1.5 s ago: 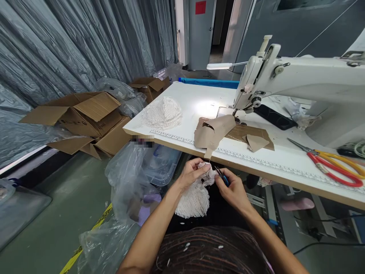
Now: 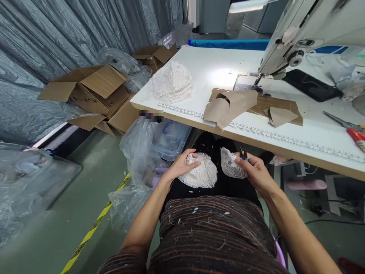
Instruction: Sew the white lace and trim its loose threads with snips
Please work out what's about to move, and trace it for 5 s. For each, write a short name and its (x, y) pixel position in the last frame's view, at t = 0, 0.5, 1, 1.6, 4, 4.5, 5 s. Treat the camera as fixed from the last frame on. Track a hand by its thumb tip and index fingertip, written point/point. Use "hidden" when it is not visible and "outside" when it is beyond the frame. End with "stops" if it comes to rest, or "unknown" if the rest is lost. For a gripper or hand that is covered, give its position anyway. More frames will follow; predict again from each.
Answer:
blue-handled thread snips: (245, 157) (223, 155) (222, 164) (220, 170) hidden (325, 120) (338, 115)
small bundle of white lace: (199, 172) (201, 175) (202, 176) (196, 176) (173, 70) (174, 82) (175, 80)
single white lace piece: (232, 164) (210, 160) (208, 166) (212, 185) hidden hidden hidden
left hand: (200, 163)/(197, 152) (210, 172)/(209, 155) (208, 168)/(205, 167) (201, 177)/(201, 164) (177, 53)/(169, 55) (184, 82)/(180, 77) (199, 84)/(203, 64)
right hand: (235, 160)/(233, 161) (212, 156)/(210, 156) (210, 165)/(204, 165) (212, 171)/(208, 173) unknown

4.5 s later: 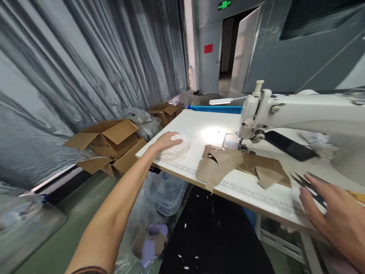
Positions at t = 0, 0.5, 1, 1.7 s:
left hand: (184, 142)/(181, 136) (193, 151)/(195, 137) (209, 194)/(221, 188) (204, 191)/(216, 184)
right hand: (308, 195)/(305, 174) (251, 178)/(247, 163) (224, 193)/(217, 188) (216, 200)/(219, 210)

